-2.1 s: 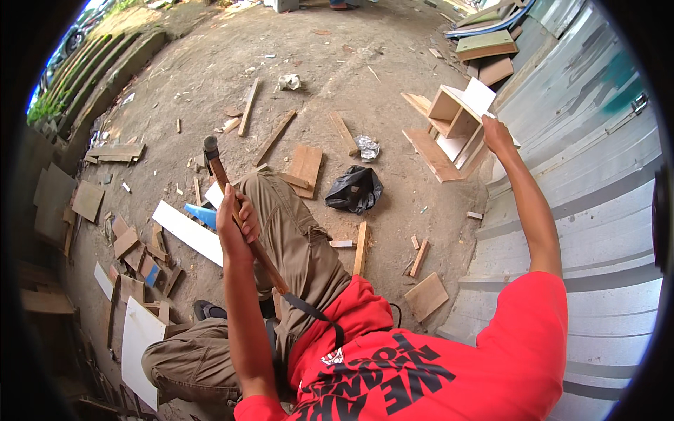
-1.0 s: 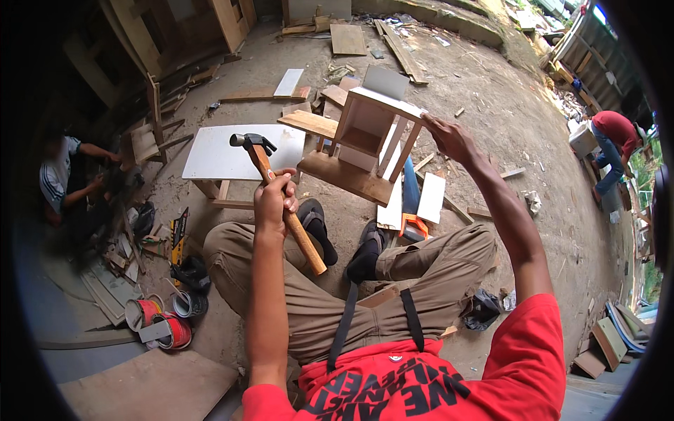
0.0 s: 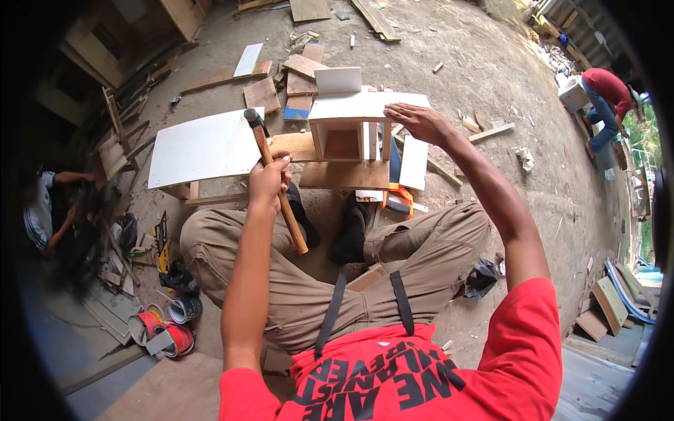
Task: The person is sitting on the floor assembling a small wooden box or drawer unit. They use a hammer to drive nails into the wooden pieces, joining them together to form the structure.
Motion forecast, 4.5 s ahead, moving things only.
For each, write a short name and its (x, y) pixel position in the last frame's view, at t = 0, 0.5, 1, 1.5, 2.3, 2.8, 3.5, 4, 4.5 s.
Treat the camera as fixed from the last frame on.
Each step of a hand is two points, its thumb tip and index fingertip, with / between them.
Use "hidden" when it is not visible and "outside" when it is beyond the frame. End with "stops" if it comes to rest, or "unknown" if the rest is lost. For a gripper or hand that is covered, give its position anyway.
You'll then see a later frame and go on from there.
claw hammer with wooden handle: (277, 179) (307, 146) (298, 146) (302, 145) (301, 155) (307, 156) (321, 161) (321, 160) (340, 155)
short white panel: (414, 162) (414, 162) (413, 162) (410, 160) (430, 141) (444, 128) (370, 115) (356, 111) (389, 104)
left hand: (286, 156)/(286, 153) (316, 116)/(311, 124) (311, 116)/(303, 130) (312, 115)/(305, 131) (313, 125)/(305, 139) (315, 125)/(307, 139) (322, 126)/(320, 134) (325, 129)/(323, 137) (350, 124)/(341, 132)
right hand: (407, 120)/(385, 109) (400, 136)/(398, 115) (409, 185)/(422, 187) (400, 181)/(413, 189) (399, 155)/(404, 160) (447, 135)/(452, 139) (373, 114)/(377, 106) (355, 108)/(365, 83) (398, 101)/(406, 87)

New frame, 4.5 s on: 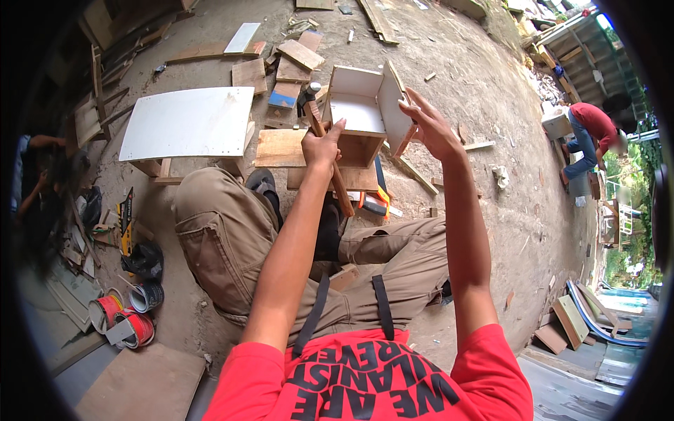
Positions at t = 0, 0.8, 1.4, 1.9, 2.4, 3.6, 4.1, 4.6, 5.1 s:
claw hammer with wooden handle: (329, 151) (329, 151) (326, 143) (322, 132) (317, 129) (325, 134) (323, 134) (323, 135) (326, 141)
small wooden drawer unit with white top: (353, 135) (358, 133) (354, 130) (350, 121) (349, 120) (360, 131) (359, 130) (357, 132) (353, 139)
short white panel: (395, 108) (400, 107) (395, 102) (387, 89) (389, 84) (412, 59) (393, 79) (389, 81) (378, 86)
left hand: (345, 121)/(333, 127) (348, 120)/(336, 128) (346, 110)/(333, 120) (338, 92)/(325, 111) (336, 91)/(322, 108) (347, 102)/(332, 115) (344, 102)/(330, 116) (344, 104)/(330, 117) (345, 107)/(334, 124)
right hand: (404, 106)/(408, 93) (387, 140)/(394, 132) (379, 133)/(386, 131) (370, 115)/(376, 110) (372, 105)/(388, 98) (434, 88)/(435, 71) (438, 107)/(424, 88) (418, 114)/(409, 89) (375, 125)/(371, 103)

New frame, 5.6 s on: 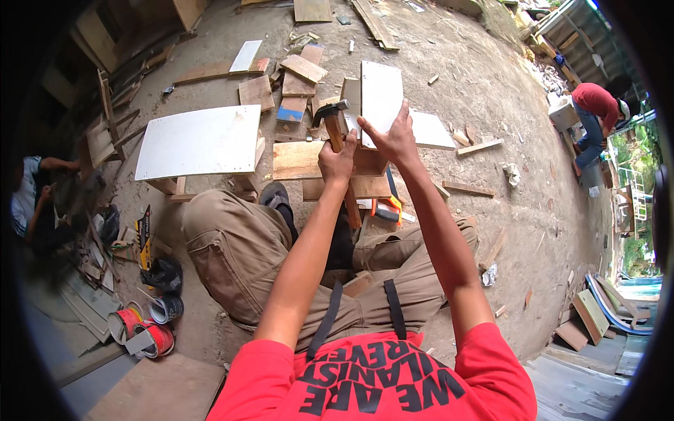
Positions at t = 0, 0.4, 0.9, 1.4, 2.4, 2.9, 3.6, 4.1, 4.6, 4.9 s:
claw hammer with wooden handle: (342, 163) (324, 151) (342, 120) (336, 121) (339, 124) (338, 126) (335, 131) stops
small wooden drawer unit with white top: (360, 160) (353, 156) (367, 153) (368, 155) (377, 155) (374, 157) stops
left hand: (351, 130)/(348, 145) (331, 118)/(327, 131) (361, 109)/(349, 115) (357, 110)/(347, 118) (362, 111)/(349, 120) (362, 112)/(349, 122) (358, 113)/(343, 121) (358, 114)/(343, 123) stops
right hand: (363, 124)/(408, 105) (374, 143)/(407, 115) (389, 141)/(413, 115) (394, 148)/(407, 116) (413, 132)/(411, 103) (420, 138)/(413, 106) (414, 139)/(405, 103) (413, 143)/(404, 107) (415, 147)/(405, 109) (416, 148)/(407, 110)

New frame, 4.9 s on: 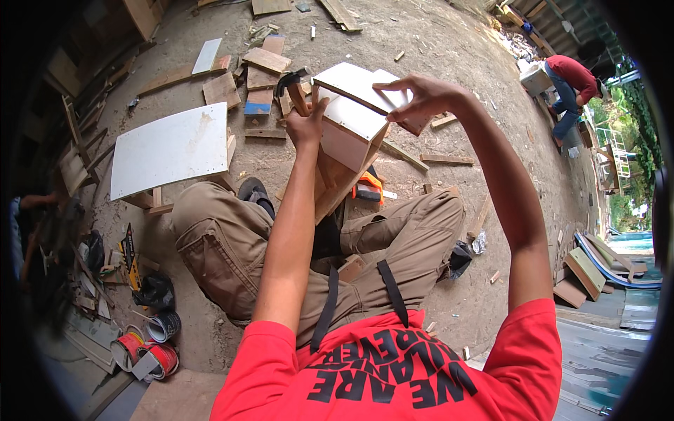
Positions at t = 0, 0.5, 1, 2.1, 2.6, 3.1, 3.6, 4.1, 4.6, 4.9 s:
claw hammer with wooden handle: (305, 118) (306, 120) (302, 120) (284, 138) (277, 142) (263, 148) (223, 180) (218, 195) (218, 202) (212, 209)
small wooden drawer unit with white top: (348, 141) (348, 143) (342, 151) (328, 141) (326, 142) (314, 140) (278, 147) (268, 156) (272, 157) (265, 158)
short white panel: (357, 88) (357, 90) (352, 98) (407, 168) (405, 181) stops
left hand: (328, 99)/(316, 109) (327, 101)/(316, 112) (323, 102)/(313, 113) (298, 104)/(289, 115) (298, 104)/(287, 118) (269, 116)/(263, 130) (214, 148)/(215, 163) (213, 163)/(210, 177) (207, 165)/(210, 182) (202, 175)/(202, 188)
right hand: (390, 123)/(376, 85) (392, 125)/(378, 88) (370, 139)/(371, 100) (394, 170)/(413, 177) (351, 164)/(355, 173) (332, 172)/(333, 170) (319, 152)/(325, 149) (315, 155)/(321, 148) (343, 178)/(349, 178) (327, 182)/(345, 173)

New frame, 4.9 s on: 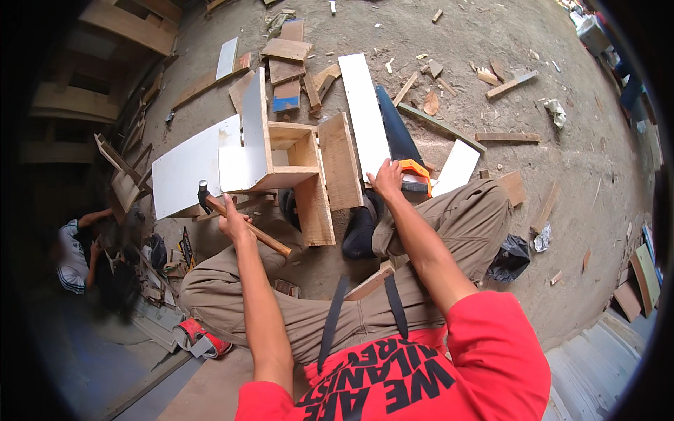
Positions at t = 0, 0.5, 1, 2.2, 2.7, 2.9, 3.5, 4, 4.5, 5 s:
claw hammer with wooden handle: (242, 222) (238, 231) (234, 227) (254, 223) (246, 202) (240, 169) (259, 168) (266, 173) stops
small wooden drawer unit with white top: (290, 163) (282, 160) (257, 151) (297, 160) (299, 161) (297, 159) (301, 163) stops
short white panel: (457, 167) (457, 167) (457, 167) (457, 167) (457, 165) (457, 163) (382, 146) (369, 133) (359, 143) (350, 160)
left hand: (225, 194)/(232, 202) (218, 200)/(226, 206) (211, 194)/(220, 192) (231, 197)/(243, 201) (242, 165)/(236, 175) (258, 139)/(238, 146) (279, 152)/(261, 142) stops
right hand: (369, 172)/(389, 160) (336, 172)/(347, 163) (326, 164)/(337, 146) (385, 160)/(390, 162) (442, 177)/(466, 181) (435, 177)/(467, 184) (388, 144)/(391, 149) (361, 130)/(370, 129) (343, 142)/(356, 140) (346, 166)/(357, 165)

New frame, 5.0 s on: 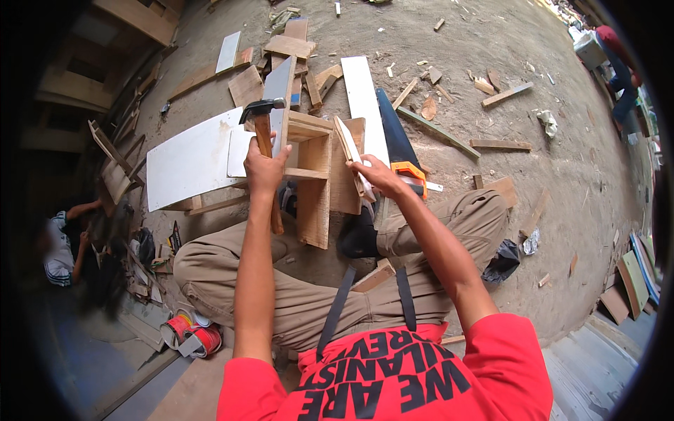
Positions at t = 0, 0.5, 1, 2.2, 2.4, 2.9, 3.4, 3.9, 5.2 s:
claw hammer with wooden handle: (270, 166) (269, 166) (268, 166) (268, 165) (267, 167) (266, 164) (262, 172) (264, 179) (264, 180)
small wooden drawer unit with white top: (305, 158) (308, 159) (307, 159) (303, 177) (307, 179) (310, 177) (305, 162) stops
short white panel: (353, 158) (347, 159) (348, 161) (321, 153) (326, 153) (328, 153) (387, 129) (439, 167) (437, 186)
long white board: (364, 114) (364, 114) (364, 114) (364, 114) (364, 114) (364, 114) (364, 114) (364, 114) (391, 104)
left hand: (289, 149)/(271, 136) (290, 145)/(273, 133) (288, 146)/(271, 135) (294, 145)/(273, 138) (293, 146)/(272, 139) (289, 143)/(272, 140) (277, 144)/(268, 142) (279, 153)/(270, 149) (276, 154)/(269, 158)
right hand: (348, 163)/(357, 164) (330, 181)/(357, 168) (329, 183)/(356, 171) (342, 185)/(331, 142) (340, 185)/(348, 136) (347, 184)/(351, 139) (382, 160)/(413, 142) (400, 162)/(421, 154) (420, 136)/(426, 125)

